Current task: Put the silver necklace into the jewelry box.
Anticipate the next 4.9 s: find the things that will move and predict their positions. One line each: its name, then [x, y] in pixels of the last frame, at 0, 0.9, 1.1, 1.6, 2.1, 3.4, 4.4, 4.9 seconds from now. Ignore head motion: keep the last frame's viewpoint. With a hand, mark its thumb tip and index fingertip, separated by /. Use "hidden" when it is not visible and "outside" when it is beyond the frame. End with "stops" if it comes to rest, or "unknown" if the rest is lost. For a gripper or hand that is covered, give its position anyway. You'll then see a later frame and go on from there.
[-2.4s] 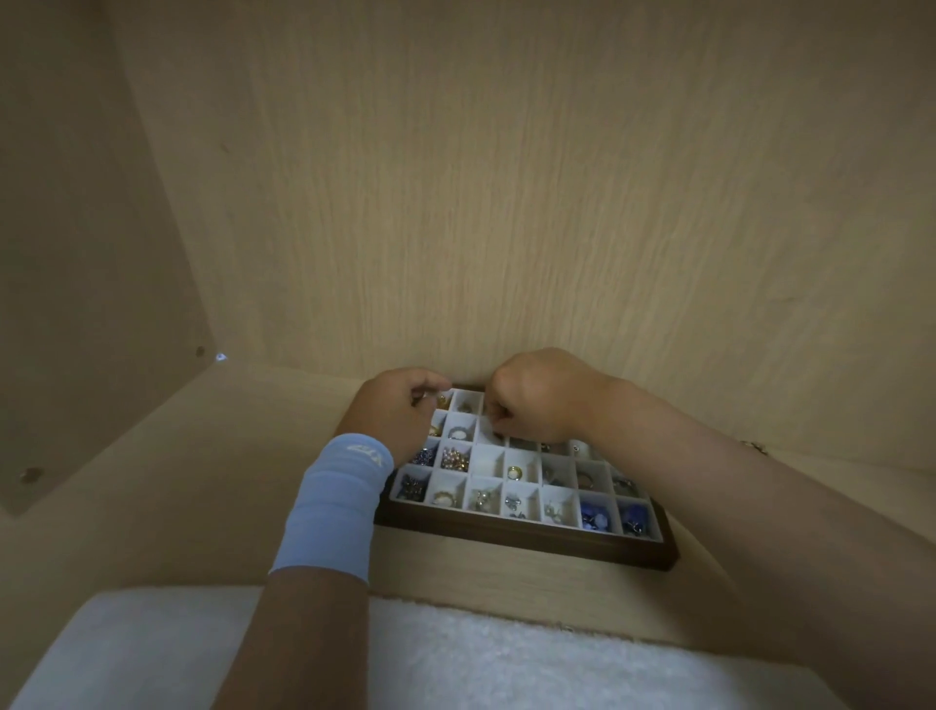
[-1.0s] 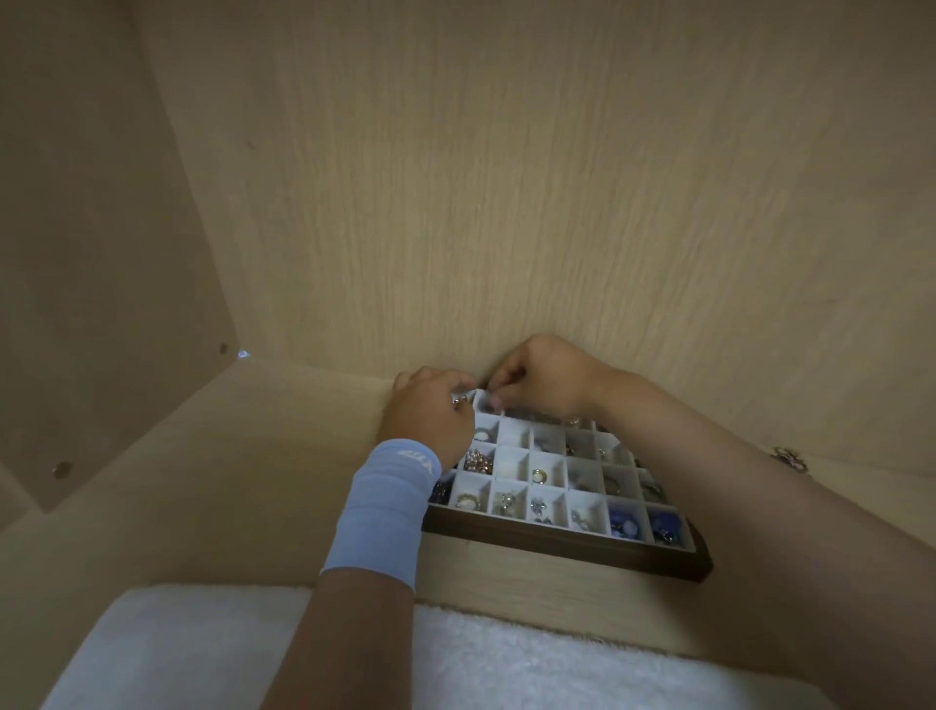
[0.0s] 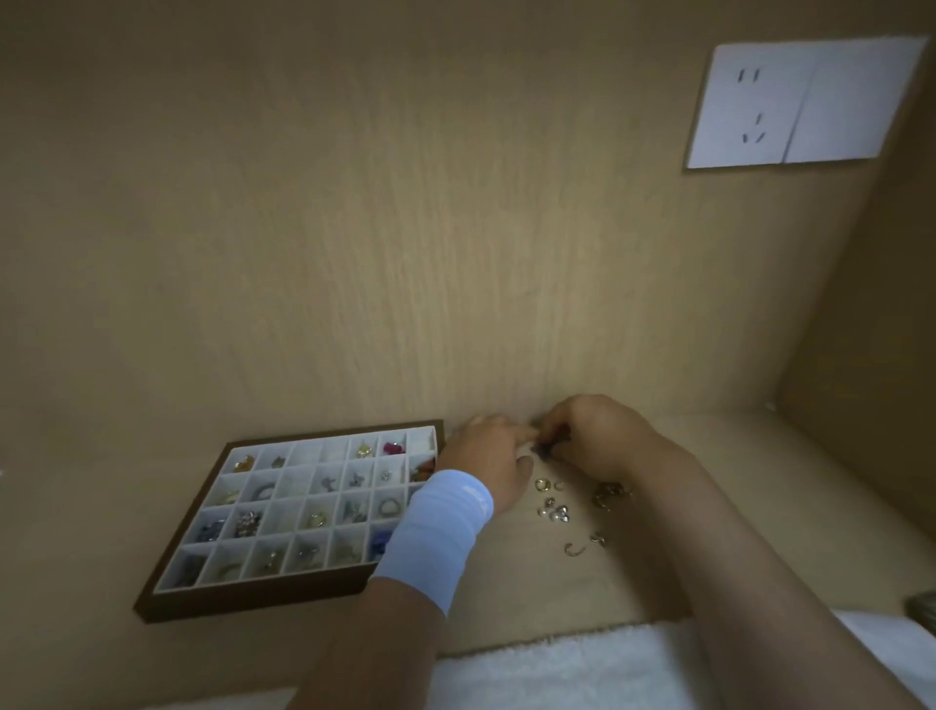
thin silver necklace: [543, 447] [552, 431] [560, 441] [461, 385] [288, 375] [276, 416] [306, 453] [308, 452]
left hand: [527, 450]/[541, 427] [542, 411]/[540, 398] [543, 397]/[545, 409] [401, 317]/[420, 336] [198, 307]/[212, 322] [256, 366]/[263, 376] [289, 441]/[288, 437] [292, 442]/[273, 463]
right hand: [554, 451]/[538, 452] [559, 360]/[547, 345] [555, 342]/[540, 331] [444, 438]/[430, 407] [282, 440]/[285, 409] [294, 447]/[290, 446] [302, 445]/[305, 458] [301, 447]/[305, 455]

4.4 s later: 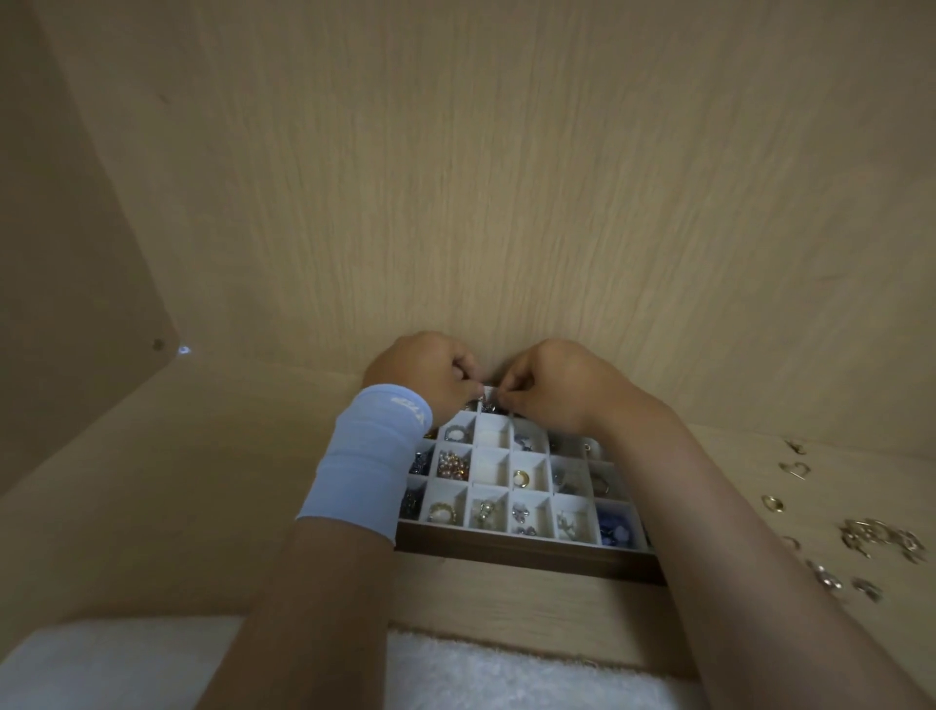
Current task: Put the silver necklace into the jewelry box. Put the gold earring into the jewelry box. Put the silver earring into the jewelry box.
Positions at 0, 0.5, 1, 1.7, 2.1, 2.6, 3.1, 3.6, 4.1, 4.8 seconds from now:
small gold earring: [796, 468] [796, 468] [796, 468] [779, 463] [779, 469] [778, 475] [764, 472] [690, 408] [615, 411] hidden
tiny silver earring: [796, 447] [796, 447] [796, 447] [796, 447] [796, 447] [796, 447] [796, 447] [796, 447] [796, 447] [700, 465]
left hand: [482, 386]/[480, 382] [481, 387]/[456, 405] [497, 365]/[502, 368] [797, 472]/[793, 464] [805, 474]/[798, 476] [801, 475]/[799, 480] [751, 463]/[747, 477] [698, 412]/[695, 414] [615, 410]/[608, 387] [715, 452]/[711, 448]
right hand: [496, 394]/[497, 409] [493, 396]/[491, 404] [533, 385]/[520, 394] [807, 469]/[782, 455] [807, 472]/[792, 467] [798, 480]/[791, 471] [777, 476]/[793, 478] [692, 408]/[690, 406] [622, 407]/[616, 416] [733, 477]/[717, 474]

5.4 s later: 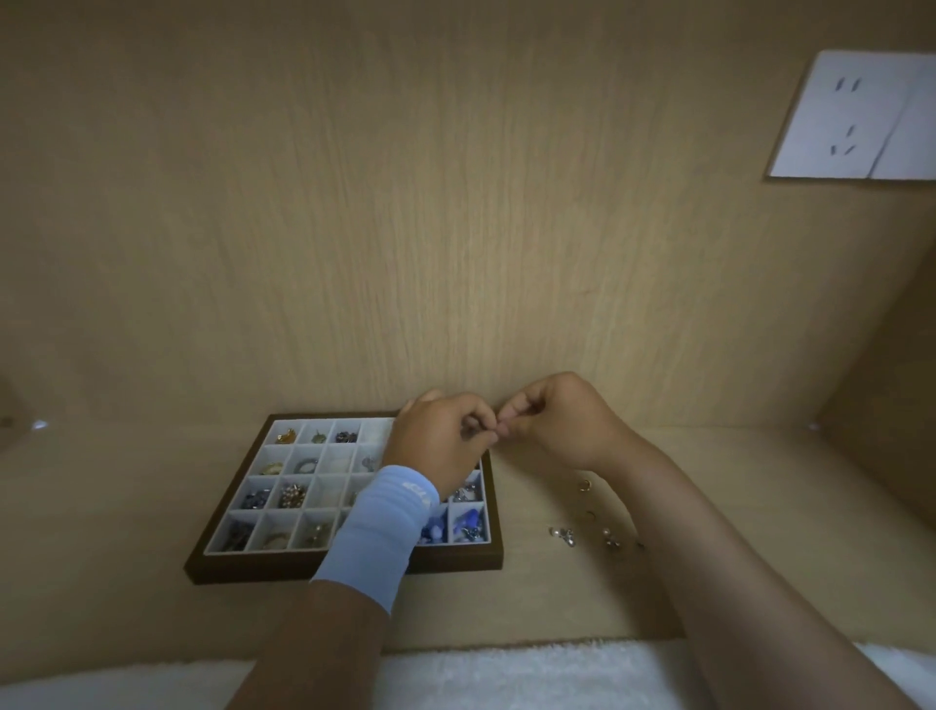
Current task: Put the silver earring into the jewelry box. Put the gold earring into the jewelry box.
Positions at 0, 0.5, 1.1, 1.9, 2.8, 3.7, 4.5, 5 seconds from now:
tiny silver earring: [500, 427] [463, 418] hidden hidden hidden hidden hidden hidden
round metal earring: [584, 486] [584, 486] [584, 486] [531, 452] [390, 400] [334, 464] stops
small gold hoop earring: [591, 515] [591, 515] [591, 515] [591, 515] hidden hidden [576, 512] [558, 469]
left hand: [496, 433]/[498, 428] [464, 437]/[456, 400] [524, 444]/[530, 422] [521, 446]/[526, 429] [380, 403]/[384, 400] [300, 428]/[321, 406] [564, 489]/[568, 501] [552, 469]/[556, 478]
right hand: [505, 426]/[499, 430] [470, 415]/[459, 422] [623, 436]/[597, 433] [534, 457]/[530, 455] [396, 393]/[392, 402] [365, 425]/[358, 425] [583, 527]/[576, 512] [559, 477]/[562, 476]

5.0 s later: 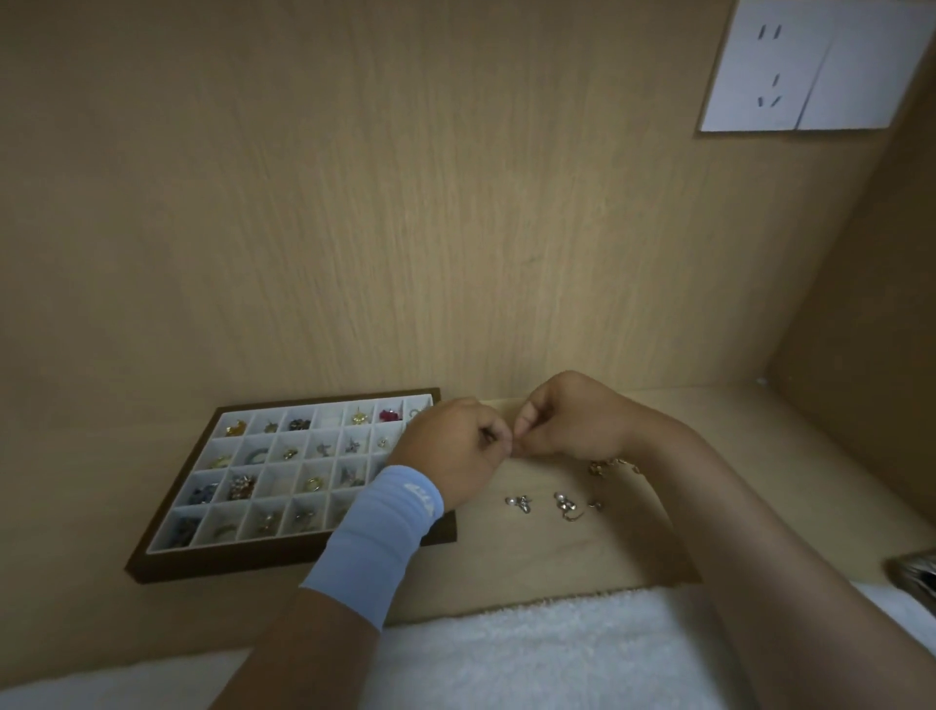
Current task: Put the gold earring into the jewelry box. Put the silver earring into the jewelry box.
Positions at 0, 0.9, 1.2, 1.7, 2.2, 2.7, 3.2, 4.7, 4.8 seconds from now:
small gold hoop earring: [513, 441] [417, 390] [415, 401] hidden hidden hidden hidden hidden hidden
silver bead earring: [563, 502] [563, 502] [563, 502] [563, 502] [552, 466] [542, 465] [532, 463] stops
silver bead earring: [519, 502] [519, 502] [519, 502] [519, 502] [519, 502] [519, 502] [519, 502] [449, 425] [419, 397]
silver open ring: [572, 514] [572, 514] [572, 514] [572, 514] [572, 514] [544, 435] [521, 450] stops
left hand: [506, 440]/[510, 449] [389, 400]/[394, 387] [387, 403]/[398, 391] [529, 467]/[531, 468] [544, 489]/[548, 483] [549, 462]/[552, 464] [447, 381]/[456, 392] [398, 386]/[408, 377] [400, 389]/[409, 373]
right hand: [513, 448]/[515, 447] [413, 388]/[409, 399] [413, 394]/[401, 403] [561, 505]/[550, 486] [558, 468]/[553, 465] [538, 442]/[534, 452] [458, 386]/[457, 392] [452, 425]/[446, 426] [422, 398]/[417, 394]

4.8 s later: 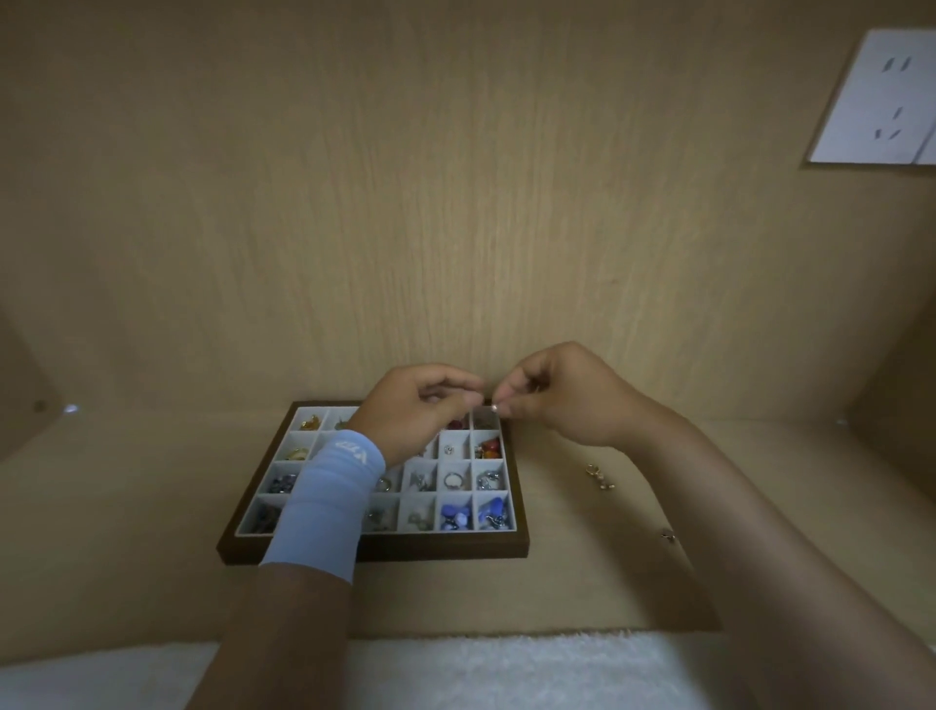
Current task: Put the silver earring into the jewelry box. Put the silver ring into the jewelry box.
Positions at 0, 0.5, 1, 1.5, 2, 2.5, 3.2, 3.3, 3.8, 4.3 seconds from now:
silver bead earring: [494, 408] [421, 364] [384, 362] [365, 366] [394, 424] stops
silver open ring: [594, 471] hidden hidden hidden hidden hidden [588, 473] [588, 470] [589, 480] [561, 436]
left hand: [477, 399]/[487, 384] [412, 362]/[418, 358] [376, 359]/[377, 355] [355, 365]/[356, 355] [370, 403]/[370, 394] [385, 396]/[390, 394] [582, 462]/[594, 447] [584, 467]/[590, 449] [588, 462]/[579, 474] [562, 429]/[562, 451]
right hand: [498, 410]/[494, 406] [425, 359]/[416, 359] [382, 366]/[382, 355] [357, 357]/[368, 364] [400, 403]/[400, 416] [402, 410]/[408, 411] [588, 488]/[598, 472] [586, 480]/[591, 472] [593, 485]/[588, 479] [555, 447]/[559, 456]

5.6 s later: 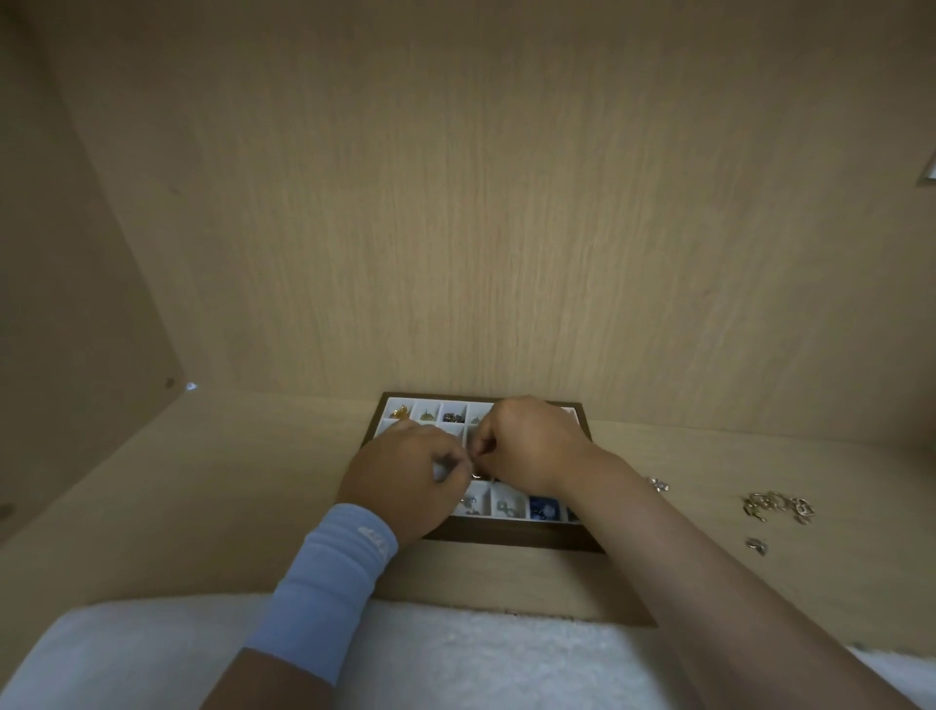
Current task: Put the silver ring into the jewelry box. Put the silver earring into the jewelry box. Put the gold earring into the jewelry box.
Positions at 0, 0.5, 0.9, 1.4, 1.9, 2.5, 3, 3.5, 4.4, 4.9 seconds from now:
silver bead earring: [660, 485] [660, 485] [660, 485] [640, 457] [581, 403] [486, 392] [478, 414] stops
gold chain-link earring: [778, 507] [778, 507] [778, 507] [778, 507] [778, 507] [778, 507] [778, 507] [778, 507] [779, 510] [705, 510]
left hand: [466, 461]/[470, 467] [490, 452]/[500, 436] [633, 462]/[644, 463] [639, 462]/[643, 451] [584, 407]/[588, 394] [470, 416]/[492, 401] [441, 410]/[464, 399] [462, 405]/[478, 398] [767, 545]/[764, 533] [664, 494]/[671, 490]
right hand: [479, 455]/[473, 467] [577, 420]/[560, 421] [673, 478]/[657, 472] [643, 460]/[647, 468] [589, 404]/[589, 411] [491, 379]/[489, 387] [484, 394]/[484, 403] [514, 391]/[510, 401] [775, 501]/[744, 501] [712, 477]/[696, 471]

